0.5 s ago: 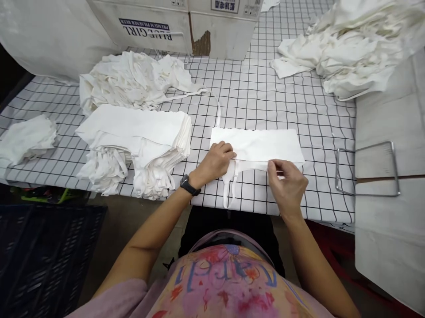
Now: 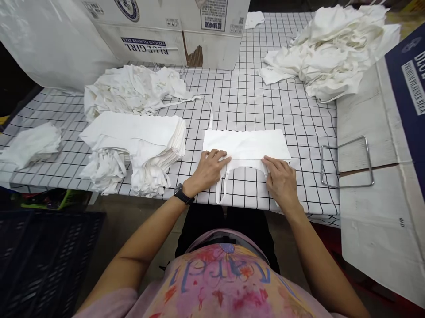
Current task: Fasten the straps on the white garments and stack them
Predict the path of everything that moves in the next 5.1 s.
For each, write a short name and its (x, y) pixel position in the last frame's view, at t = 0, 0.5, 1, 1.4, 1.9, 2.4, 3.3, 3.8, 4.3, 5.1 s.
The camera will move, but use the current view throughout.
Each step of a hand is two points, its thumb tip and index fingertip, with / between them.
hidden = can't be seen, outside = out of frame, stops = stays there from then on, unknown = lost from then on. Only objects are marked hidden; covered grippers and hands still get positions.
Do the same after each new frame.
white strappy camisole top: (246, 150) (246, 150) (246, 151) (245, 150) (246, 150) (256, 142) hidden (113, 149) (137, 140) (128, 136)
left hand: (214, 165)/(230, 158) (213, 167)/(230, 158) (207, 140)/(205, 129) (211, 133)/(205, 125) (209, 136)/(208, 134) (206, 124)/(206, 128) unknown
right hand: (272, 171)/(260, 159) (271, 170)/(257, 160) (288, 132)/(286, 135) (279, 131)/(281, 133) (282, 133)/(280, 128) (306, 121)/(307, 120) (199, 241)/(208, 212) (156, 131)/(164, 133) (173, 122)/(177, 128) (157, 131)/(159, 125)

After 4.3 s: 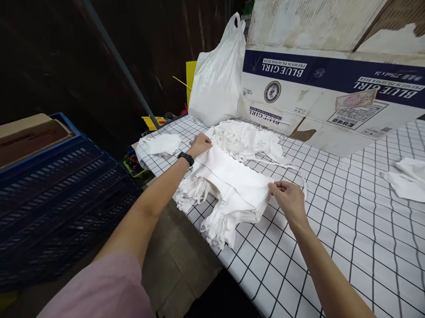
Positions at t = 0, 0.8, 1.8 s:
white strappy camisole top: (232, 183) (233, 179) (243, 182)
left hand: (210, 147)/(211, 145) (214, 149)/(214, 146) (221, 158)/(220, 154)
right hand: (270, 185)/(271, 192) (260, 191)/(260, 183) (256, 203)/(254, 185)

